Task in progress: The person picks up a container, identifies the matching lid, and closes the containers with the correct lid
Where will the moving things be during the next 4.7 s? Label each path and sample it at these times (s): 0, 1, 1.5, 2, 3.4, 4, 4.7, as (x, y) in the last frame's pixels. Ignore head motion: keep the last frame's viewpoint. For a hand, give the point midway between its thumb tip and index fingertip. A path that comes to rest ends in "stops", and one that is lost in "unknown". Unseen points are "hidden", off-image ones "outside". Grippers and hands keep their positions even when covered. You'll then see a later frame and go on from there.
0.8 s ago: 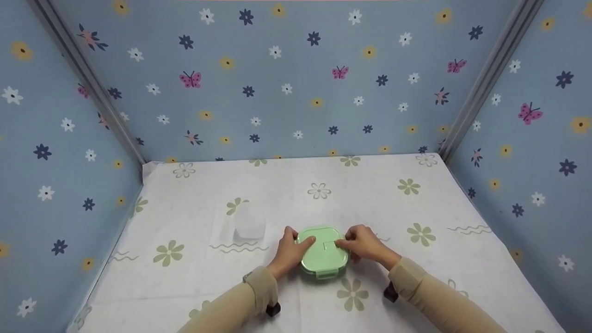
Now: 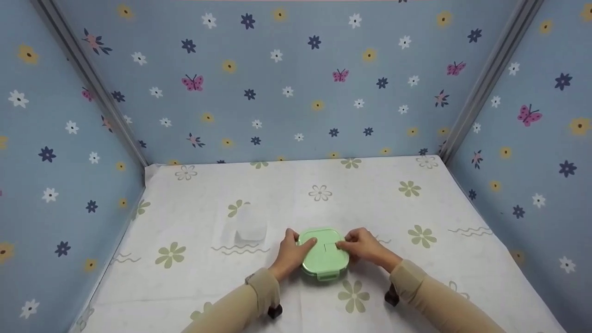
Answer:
left hand: (302, 234) (302, 234) (301, 234) (300, 238) (295, 249) stops
right hand: (333, 242) (319, 229) stops

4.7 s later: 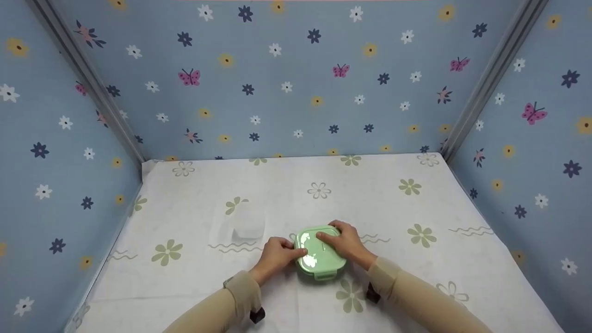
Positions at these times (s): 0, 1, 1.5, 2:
right hand: (314, 228) (319, 230) (332, 236) (332, 238)

